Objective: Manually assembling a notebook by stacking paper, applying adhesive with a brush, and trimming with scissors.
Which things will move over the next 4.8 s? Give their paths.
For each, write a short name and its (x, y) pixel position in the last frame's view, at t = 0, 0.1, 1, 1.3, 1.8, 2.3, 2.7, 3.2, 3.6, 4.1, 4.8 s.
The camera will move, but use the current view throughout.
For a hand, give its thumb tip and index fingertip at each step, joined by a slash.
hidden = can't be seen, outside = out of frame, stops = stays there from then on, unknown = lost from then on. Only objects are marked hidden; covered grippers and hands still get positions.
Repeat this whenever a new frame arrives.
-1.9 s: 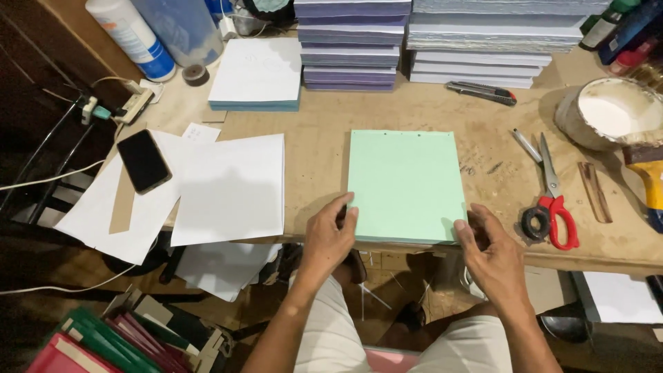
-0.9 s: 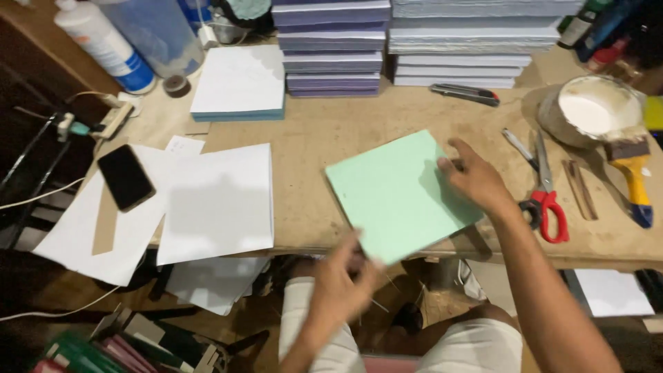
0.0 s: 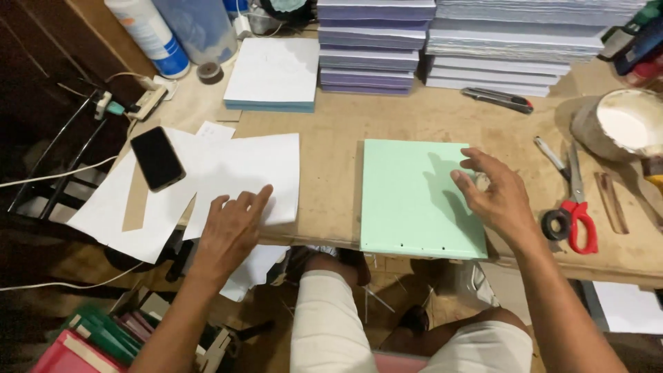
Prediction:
blank white paper sheet: (247, 182) (252, 174) (454, 170) (432, 183) (426, 190) (431, 189) (430, 188) (437, 194) stops
left hand: (250, 217)/(267, 189) (257, 196)/(267, 174) (353, 259)/(347, 219) (378, 260)/(374, 237) (375, 253)/(372, 241) (377, 253)/(376, 242) (377, 253)/(374, 242) (379, 254)/(376, 243) (378, 251)/(375, 242) (375, 253)/(370, 243) (369, 255)/(363, 238)
right hand: (456, 177)/(461, 152) (458, 184)/(461, 159) (491, 210)/(485, 200) (472, 213)/(466, 208) (473, 217)/(477, 205) (471, 220)/(477, 211) (472, 221)/(478, 210) (482, 267)/(485, 252) (484, 263)/(484, 247) (481, 265)/(488, 252) (481, 263)/(487, 252)

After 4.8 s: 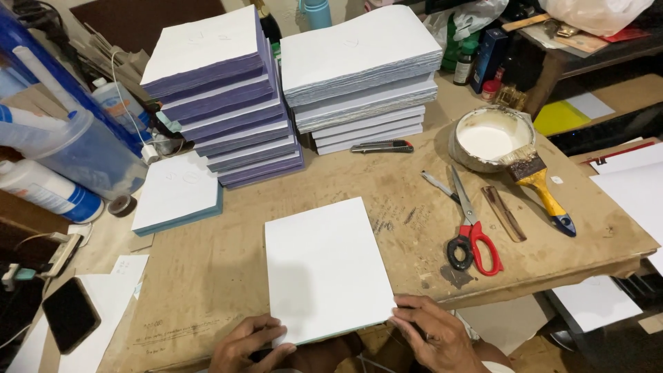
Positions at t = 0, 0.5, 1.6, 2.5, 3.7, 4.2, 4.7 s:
blank white paper sheet: (327, 267) (323, 270) (311, 264) (314, 260) (307, 250) stops
flat brown wooden stick: (502, 213) (502, 213) (502, 213) (502, 213) (365, 285) (436, 262) (282, 331)
left hand: (290, 351)/(284, 332) (298, 351)/(299, 340) (267, 338)/(274, 339) (330, 337)/(325, 316) (284, 321)/(281, 275) (279, 321)/(278, 276) (266, 346)/(277, 277)
right hand: (394, 324)/(394, 313) (393, 333)/(385, 312) (388, 313)/(379, 307) (476, 256)/(475, 260) (368, 321)/(362, 281) (429, 285)/(431, 256) (284, 368)/(271, 334)

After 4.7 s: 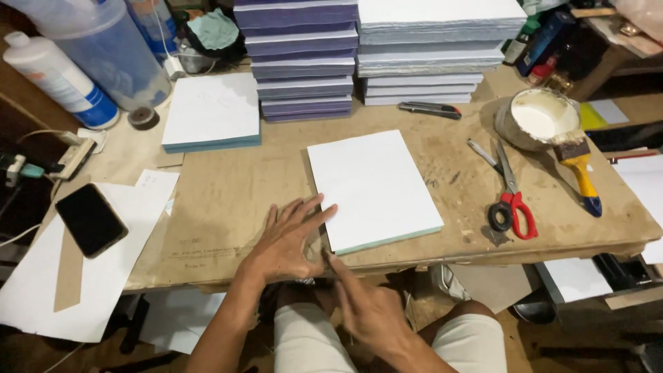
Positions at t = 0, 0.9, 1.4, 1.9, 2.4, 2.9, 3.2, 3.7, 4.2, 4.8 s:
thick green paper pad: (374, 192) (374, 192) (375, 191) (375, 230) (426, 201) (378, 258) (387, 260) (391, 262) (389, 260) (385, 260)
blank white paper sheet: (373, 188) (373, 187) (375, 188) (375, 230) hidden hidden hidden hidden hidden hidden
scissors with red and black handles: (510, 191) (510, 191) (510, 191) (528, 188) (554, 251) (474, 356) outside (444, 372) stops
flat brown wooden stick: (331, 260) (475, 213) stops
left hand: (321, 269)/(336, 208) (346, 250)/(344, 246) (348, 232)/(331, 208) (382, 298)/(401, 262) (397, 201)/(388, 175) (362, 297)/(348, 279) (421, 307)/(407, 292) (436, 315)/(414, 297) (433, 313)/(419, 316) (395, 307)/(395, 307)
right hand: (339, 290)/(334, 258) (409, 245)/(409, 228) (428, 214)/(433, 204) (534, 202)/(539, 201) (540, 282)/(543, 275) outside outside outside outside outside

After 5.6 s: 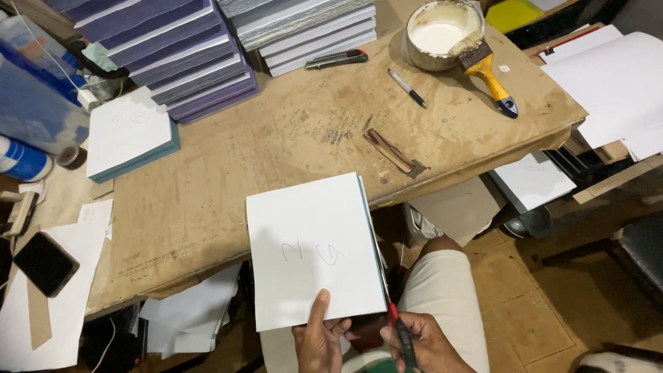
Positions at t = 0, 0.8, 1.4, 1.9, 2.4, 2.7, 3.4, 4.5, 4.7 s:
thick green paper pad: (315, 250) (321, 271) hidden hidden (251, 214) (287, 218) (293, 224) stops
scissors with red and black handles: (392, 305) (392, 302) (390, 294) (412, 281) (399, 295) (386, 305) (376, 299) stops
left hand: (326, 294)/(325, 291) (333, 318)/(316, 305) unknown
right hand: (382, 331)/(392, 345) (380, 333)/(372, 323) (376, 320)/(376, 317) (396, 302)/(402, 316) (390, 322)/(395, 332) (391, 341)/(388, 349) (376, 328)/(380, 346) (377, 330)/(378, 338) (374, 332)/(379, 341)

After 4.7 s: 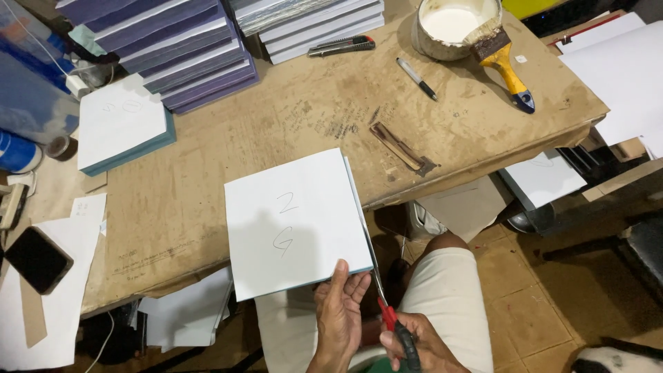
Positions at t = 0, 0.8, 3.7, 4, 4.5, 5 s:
thick green paper pad: (296, 223) (297, 224) (286, 275) (203, 242) (239, 259) (224, 285)
scissors with red and black handles: (383, 304) (387, 306) (452, 171) (408, 120) (368, 131) (368, 131)
left hand: (343, 266)/(343, 289) (310, 261)/(307, 250) (298, 321)/(266, 298) (229, 284)/(215, 260) (244, 295)/(259, 283) (178, 318)/(208, 289)
right hand: (379, 335)/(384, 344) (385, 336)/(404, 344) (467, 210)/(479, 201) (425, 136)/(435, 136) (377, 157)/(386, 158) (300, 255)/(280, 266)

